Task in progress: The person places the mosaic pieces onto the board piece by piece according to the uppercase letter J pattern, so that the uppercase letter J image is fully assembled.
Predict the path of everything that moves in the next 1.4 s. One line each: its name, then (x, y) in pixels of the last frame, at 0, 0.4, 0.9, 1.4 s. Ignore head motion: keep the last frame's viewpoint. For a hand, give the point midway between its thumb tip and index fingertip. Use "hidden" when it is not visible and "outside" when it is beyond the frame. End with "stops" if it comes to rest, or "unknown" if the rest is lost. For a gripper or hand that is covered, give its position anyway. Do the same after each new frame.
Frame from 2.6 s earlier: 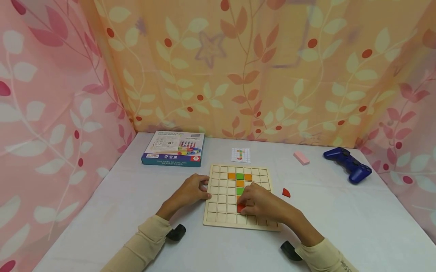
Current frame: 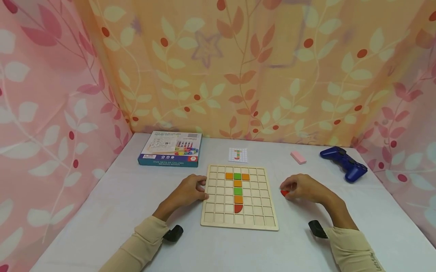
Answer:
red quarter-circle mosaic piece: (284, 193) (272, 191) (253, 199) (238, 203)
right hand: (283, 196) (270, 193) (251, 201) (234, 208)

